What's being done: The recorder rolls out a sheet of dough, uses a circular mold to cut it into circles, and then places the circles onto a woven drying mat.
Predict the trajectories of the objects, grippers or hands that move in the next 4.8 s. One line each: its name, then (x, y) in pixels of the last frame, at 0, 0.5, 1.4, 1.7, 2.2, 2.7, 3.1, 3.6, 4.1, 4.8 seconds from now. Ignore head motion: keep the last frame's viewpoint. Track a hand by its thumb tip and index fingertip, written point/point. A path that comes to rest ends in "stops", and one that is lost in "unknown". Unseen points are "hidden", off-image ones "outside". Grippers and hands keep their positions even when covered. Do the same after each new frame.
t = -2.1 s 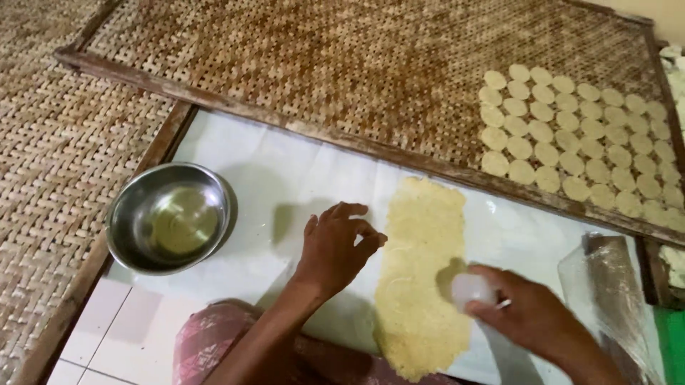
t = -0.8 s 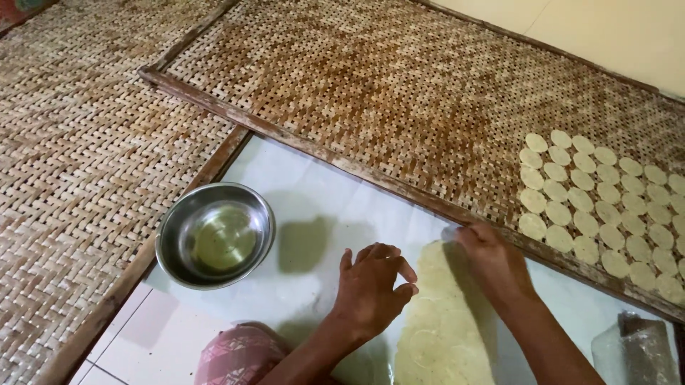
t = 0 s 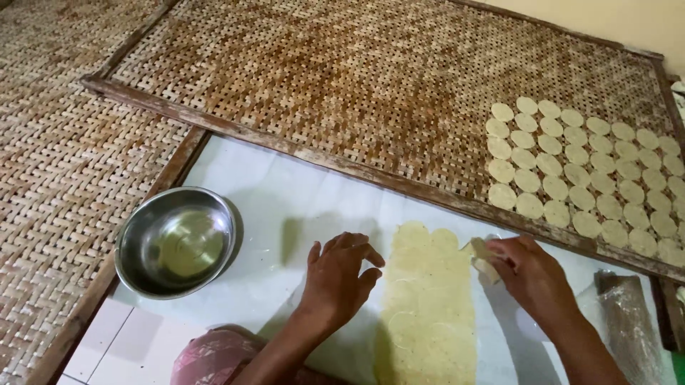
yellow dough sheet: (430, 310) (427, 313) (423, 317) (421, 318) (420, 325) (420, 328) (423, 330) (420, 327) (410, 322) (409, 323)
left hand: (371, 277)/(375, 272) (370, 279)/(374, 273) (370, 278)/(374, 270) (372, 277)/(374, 270) (372, 277)/(376, 268) (368, 275)/(374, 269) (363, 265)/(375, 265) (371, 239)/(397, 206) (374, 254)/(384, 235) (387, 236)/(380, 237)
right hand: (493, 263)/(492, 245) (478, 276)/(482, 269) (498, 313)/(489, 278) (464, 309)/(458, 288) (521, 353)/(520, 349) (505, 326)/(505, 319) (495, 327)/(493, 333) (530, 346)/(496, 322) (517, 337)/(497, 312) (516, 340)/(498, 309)

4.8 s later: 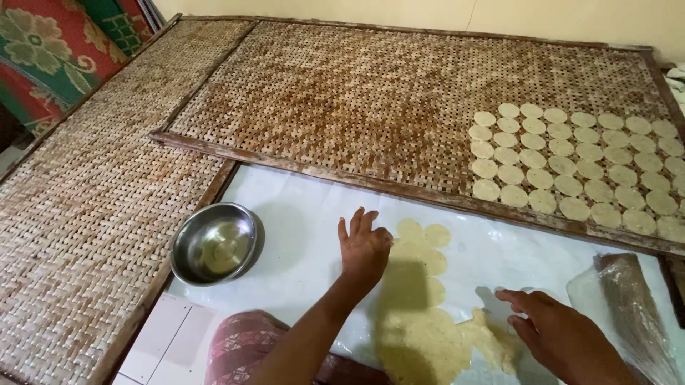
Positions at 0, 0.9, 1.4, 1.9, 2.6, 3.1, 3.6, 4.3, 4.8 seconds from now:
yellow dough sheet: (418, 318) (420, 321) (415, 320) (417, 319) (419, 323) (420, 324) (420, 332) (429, 332) (443, 335)
left hand: (388, 240)/(383, 242) (370, 247)/(370, 250) (379, 266)/(378, 268) (370, 278)/(377, 251) (366, 310)/(366, 312) (378, 307)/(376, 303) (377, 376)/(372, 368) (393, 382)/(387, 369) (362, 352)/(365, 342)
right hand: (518, 324)/(499, 297) (519, 325)/(501, 298) (516, 326)/(500, 298) (515, 326)/(500, 300) (522, 328)/(505, 303) (522, 331)/(508, 306) (521, 332)/(503, 300) outside/(394, 342) outside/(412, 356)

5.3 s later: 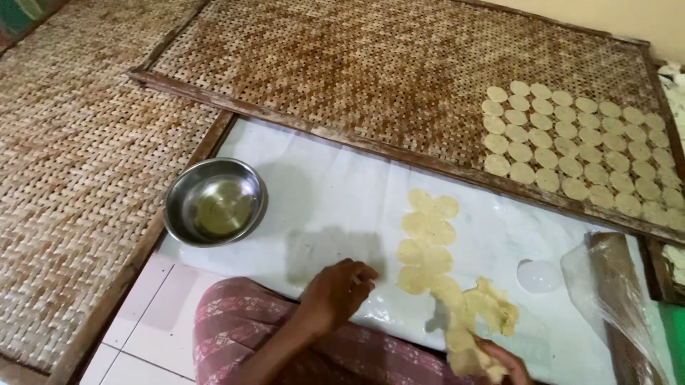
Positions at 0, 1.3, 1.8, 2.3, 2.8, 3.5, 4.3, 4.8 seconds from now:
yellow dough sheet: (475, 324) (503, 287) (500, 281) stops
left hand: (368, 287)/(371, 280) (369, 241)/(373, 229) (369, 238)/(372, 226) (367, 217)/(373, 219) (379, 222)/(370, 232) (382, 226)/(385, 234) (369, 223)/(377, 224) (366, 233)/(365, 223)
right hand: (478, 377)/(477, 344) (518, 332)/(508, 305) (528, 302)/(535, 295) (554, 295)/(537, 285) (537, 273)/(525, 265) (545, 282)/(531, 268) (516, 311)/(504, 291) (481, 255)/(456, 226)

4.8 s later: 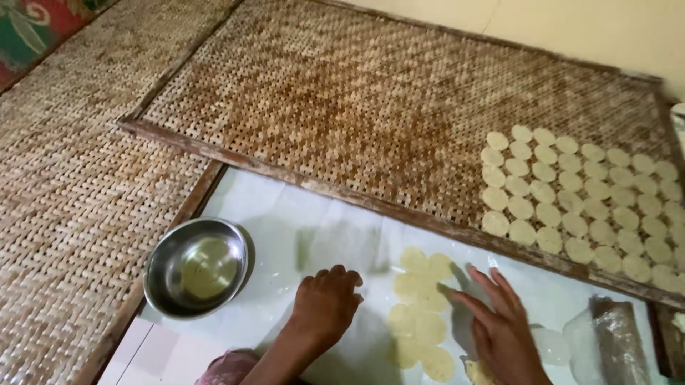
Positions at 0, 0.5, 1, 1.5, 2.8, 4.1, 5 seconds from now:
right hand: (479, 325)/(453, 293) (432, 299)/(408, 278) (428, 296)/(417, 281) (455, 297)/(449, 282) (515, 379)/(522, 351) (443, 341)/(416, 311) (485, 363)/(471, 343)

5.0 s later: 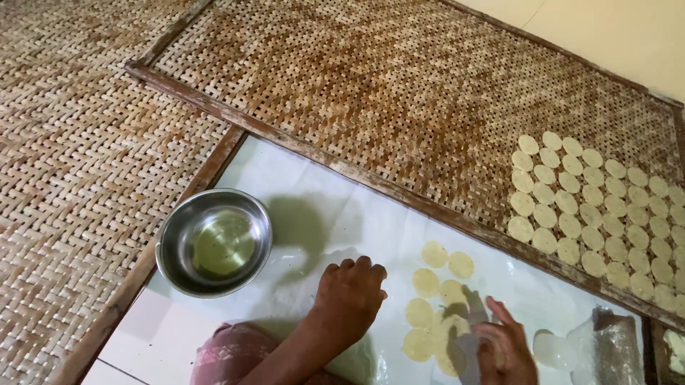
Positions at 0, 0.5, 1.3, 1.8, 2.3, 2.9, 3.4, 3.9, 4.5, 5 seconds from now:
right hand: (484, 354)/(475, 335) (531, 384)/(520, 363) (524, 371)/(528, 365) (462, 358)/(435, 324) (461, 363)/(441, 332) (463, 367)/(443, 334) (455, 377)/(447, 371) (450, 358)/(448, 336) outside/(481, 375) outside

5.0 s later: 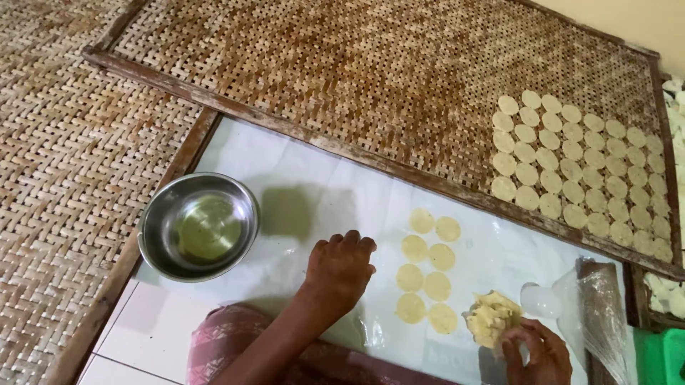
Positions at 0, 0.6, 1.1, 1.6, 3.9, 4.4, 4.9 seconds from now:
yellow dough circle: (443, 319) (443, 319) (442, 317) (452, 307) (522, 74) (525, 82) (525, 82)
right hand: (506, 344)/(511, 343) (520, 343)/(518, 339) (445, 342)/(454, 326) (458, 327)/(461, 293) (543, 66)/(543, 58) (543, 76)/(539, 68) (546, 87)/(547, 65)

